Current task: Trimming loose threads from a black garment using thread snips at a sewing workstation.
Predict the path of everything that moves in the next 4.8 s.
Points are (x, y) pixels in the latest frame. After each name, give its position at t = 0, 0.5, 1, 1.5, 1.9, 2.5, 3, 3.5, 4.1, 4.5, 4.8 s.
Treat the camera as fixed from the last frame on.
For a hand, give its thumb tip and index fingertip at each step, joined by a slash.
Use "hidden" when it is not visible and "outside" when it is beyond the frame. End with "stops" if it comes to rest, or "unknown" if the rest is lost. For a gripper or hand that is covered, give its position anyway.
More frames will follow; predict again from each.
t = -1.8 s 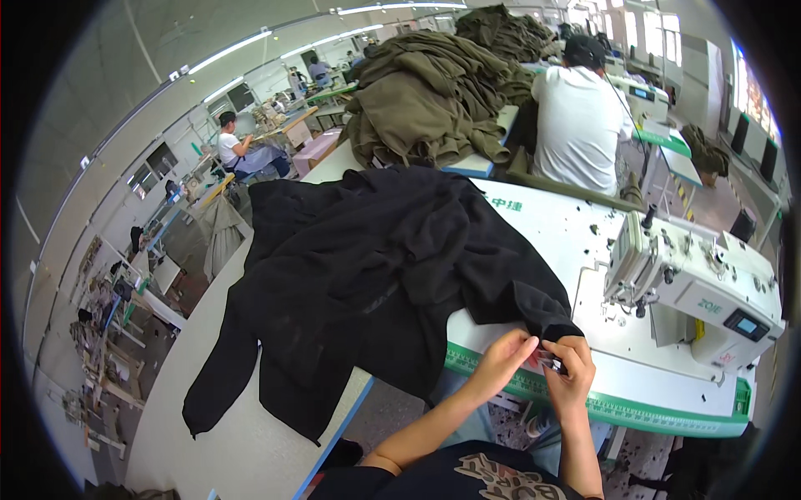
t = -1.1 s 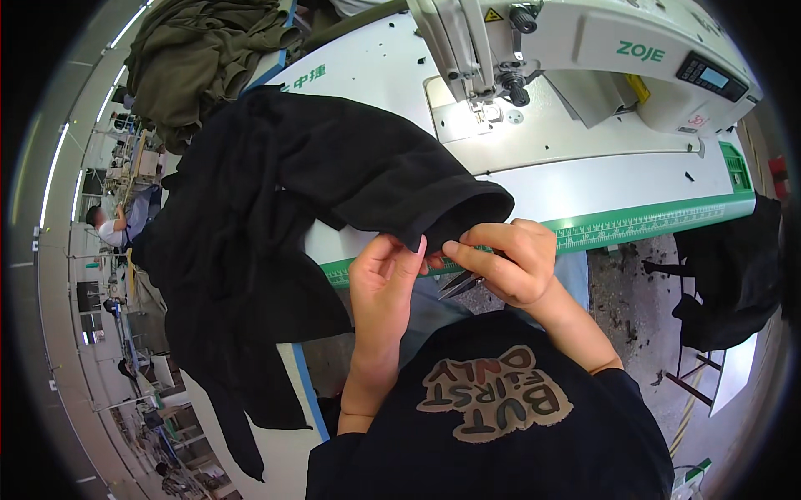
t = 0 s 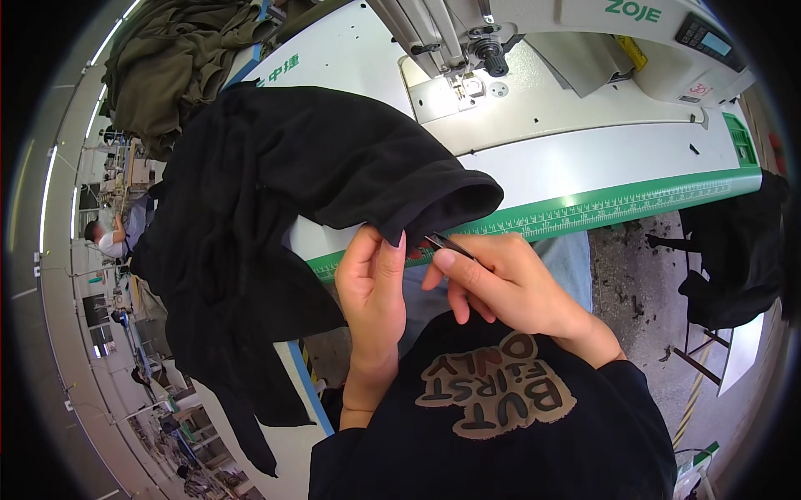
black long-sleeved garment: (269, 200) (271, 201) (233, 210) (209, 257) (220, 250) (163, 341) (256, 466) (273, 402) (282, 415) stops
thread snips: (451, 247) (450, 244) (505, 234) (561, 157) (527, 165) (471, 239) (419, 278) (428, 237) (440, 228) (443, 228) (441, 218)
black long-sleeved garment: hidden hidden hidden hidden hidden (150, 300) (150, 300) (150, 300) (137, 305) (106, 322) (102, 269)
left hand: (393, 234)/(405, 212) (396, 239)/(407, 215) (409, 242)/(413, 217) (209, 267)/(189, 261) (209, 242)/(209, 244) (95, 456)/(92, 447) unknown
right hand: (446, 250)/(439, 282) (442, 249)/(437, 285) (473, 239)/(461, 216) (537, 161)/(533, 150) (506, 176)/(505, 170) (454, 239)/(453, 230) (380, 296)/(391, 275) (399, 251)/(422, 232) (411, 240)/(437, 227) (413, 241)/(438, 225) (411, 237)/(436, 220)

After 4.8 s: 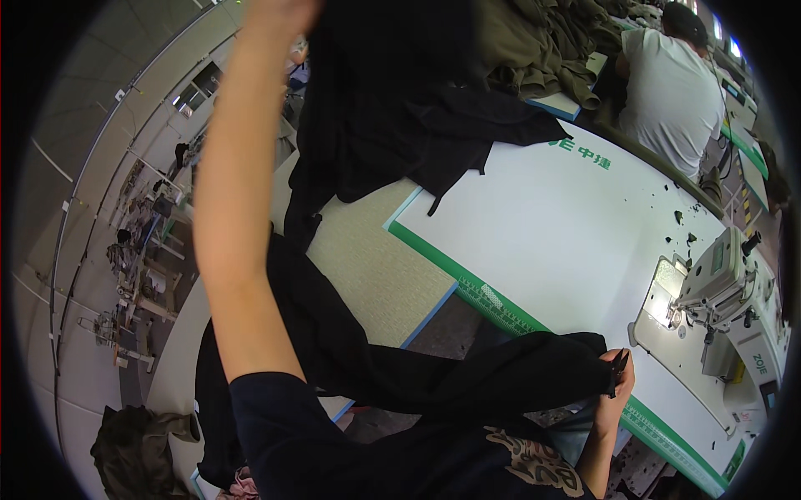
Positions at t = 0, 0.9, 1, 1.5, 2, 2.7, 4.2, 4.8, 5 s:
black long-sleeved garment: (338, 356) (275, 335) (275, 337) (274, 340) (341, 357) (349, 346) (581, 259) (591, 262) (590, 263)
thread snips: (617, 371) (616, 365) (618, 364) (615, 363) (612, 364) (641, 375) stops
black long-sleeved garment: (382, 81) (449, 136) (474, 71) (547, 217) (380, 120) (414, 164) hidden hidden hidden
left hand: outside outside outside (559, 143)/(560, 134) (278, 12)/(285, 21) (240, 308)/(228, 309) (630, 349)/(624, 346) (624, 361)/(619, 357) (628, 357)/(623, 355)
right hand: (601, 367)/(606, 366) (597, 361)/(606, 364) (598, 360)/(606, 362) (596, 360)/(607, 362) (595, 359)/(602, 363) (627, 363)/(627, 366) (623, 374)/(623, 367) (630, 368)/(631, 375) (627, 369)/(624, 376)

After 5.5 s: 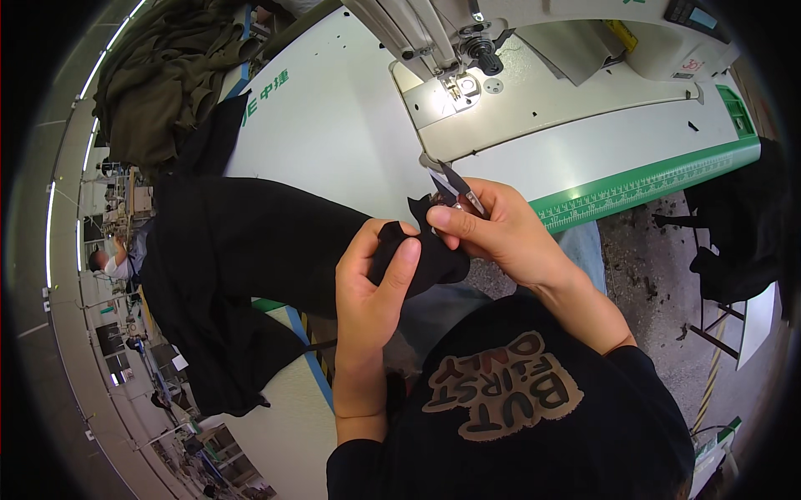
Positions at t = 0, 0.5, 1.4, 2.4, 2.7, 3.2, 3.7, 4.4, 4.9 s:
black long-sleeved garment: (232, 256) (233, 252) (245, 243) (242, 243) (245, 240) (253, 236) (263, 235) (270, 234) (277, 234)
thread snips: (459, 194) (460, 201) (442, 234) (478, 213) (487, 206) (514, 191) (537, 245) (549, 260) (512, 265)
left hand: (408, 239)/(411, 236) (400, 245)/(395, 237) (409, 234)/(406, 229) (399, 237)/(400, 230) (446, 249)/(435, 235) (448, 253)/(437, 242) (452, 265)/(463, 255) (458, 277)/(475, 272) (455, 281)/(472, 281)
right hand: (431, 212)/(442, 223) (439, 207)/(435, 221) (464, 230)/(453, 246) (457, 229)/(456, 221) (454, 227)/(461, 217) (471, 212)/(486, 221) (485, 270)/(496, 256) (500, 271)/(505, 257) (502, 275)/(497, 273)

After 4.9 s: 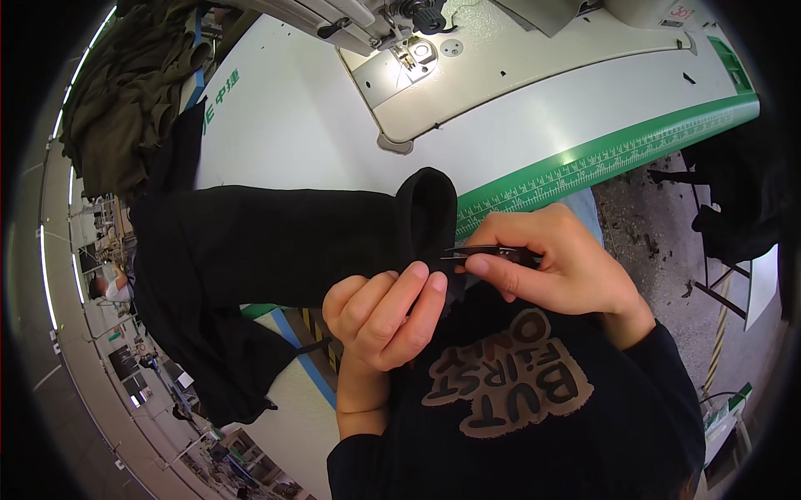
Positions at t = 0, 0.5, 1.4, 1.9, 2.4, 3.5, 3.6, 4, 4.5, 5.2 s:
black long-sleeved garment: (225, 259) (228, 258) (226, 257) (222, 256) (212, 258) (194, 286) stops
thread snips: (491, 255) (494, 261) (488, 252) (506, 194) (484, 214) hidden hidden hidden (554, 15) (502, 33)
gray cloth sheet: (542, 12) (542, 12) (542, 12) (542, 12) (542, 12) (481, 33) stops
left hand: (427, 277)/(444, 279) (430, 277)/(445, 279) (434, 274)/(448, 273) (418, 261)/(430, 260) (408, 260)/(406, 259) (408, 229)/(414, 208) (406, 230)/(411, 212) (413, 239)/(414, 224) stops
right hand: (479, 268)/(475, 264) (487, 272)/(476, 259) (473, 264)/(471, 241) (484, 209)/(484, 193) (453, 244)/(443, 224) outside outside outside (549, 29)/(572, 18) (516, 45)/(533, 40)

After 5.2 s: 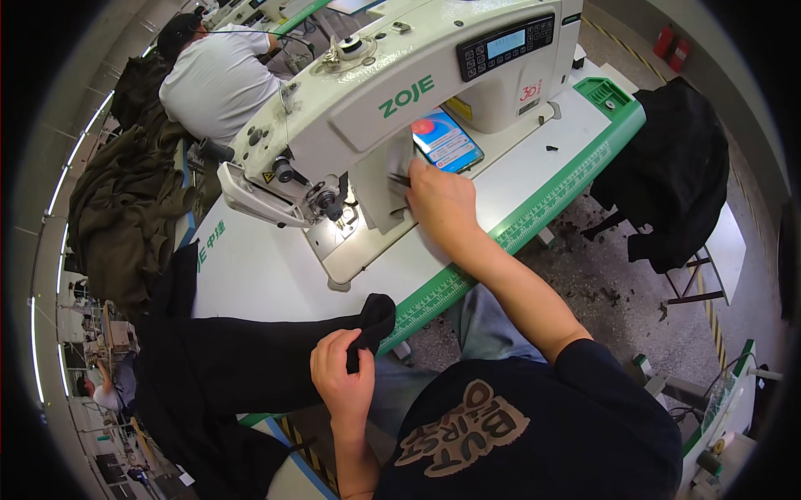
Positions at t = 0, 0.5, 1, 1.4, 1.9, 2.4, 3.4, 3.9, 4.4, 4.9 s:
thread snips: (400, 181) (480, 176) (425, 246) (367, 315) (376, 312) (344, 337) (371, 317) (390, 345) (380, 327) (372, 354)
gray cloth sheet: (382, 187) (438, 159) (431, 141) stops
left hand: (360, 349)/(356, 334) (332, 325)/(328, 317) (314, 328)/(318, 319) (316, 334)/(319, 326) (305, 340)/(314, 339) (307, 342)/(316, 339) (348, 367)/(338, 358) (341, 363)/(340, 366) (348, 358)/(346, 361) (334, 362)/(339, 365)
right hand: (412, 187)/(423, 179) (463, 168)/(476, 160) (396, 246)/(388, 238) (337, 329)/(331, 316) (362, 310)/(359, 297) (346, 341)/(350, 350) (347, 336)/(359, 344) (356, 346)/(354, 336) (361, 347)/(363, 339) (366, 353)/(365, 360)

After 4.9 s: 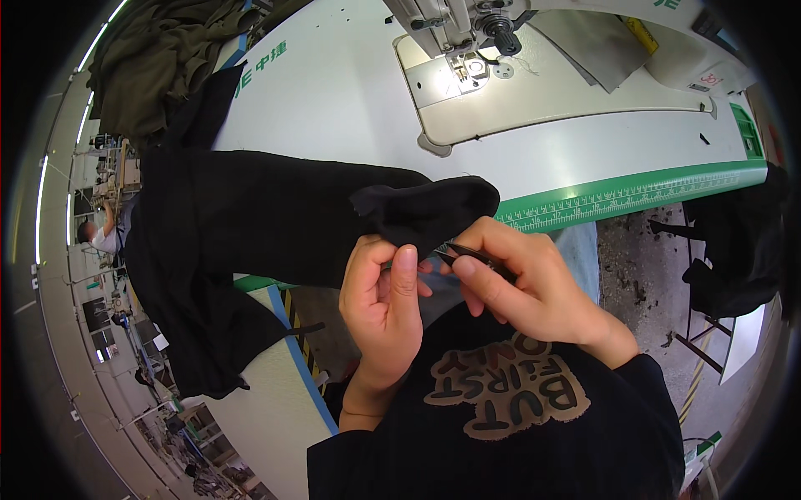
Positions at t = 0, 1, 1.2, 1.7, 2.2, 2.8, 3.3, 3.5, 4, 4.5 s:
black long-sleeved garment: (225, 234) (242, 226) (247, 225) (252, 222) (253, 224) (254, 225) (255, 225) (260, 224) (269, 221) (285, 220)
thread snips: (476, 260) (490, 240) (498, 249) (502, 263) (518, 272) (519, 270) (537, 268) (539, 263) (552, 239) (518, 270)
left hand: (410, 251)/(413, 257) (458, 241)/(470, 249) (464, 237)/(476, 242) (468, 237)/(480, 244) (468, 233)/(481, 253) (473, 255)/(469, 251) (487, 262)/(474, 236) (488, 263)/(476, 238) (485, 254)/(482, 228) (484, 259)/(482, 226)
right hand: (469, 256)/(461, 264) (478, 259)/(494, 231) (489, 255)/(502, 234) (499, 261)/(505, 246) (501, 273)/(505, 248) (506, 267)/(511, 247) (509, 257)/(519, 246) (512, 250)/(521, 244) (512, 247)/(515, 245) (535, 260)/(517, 277)

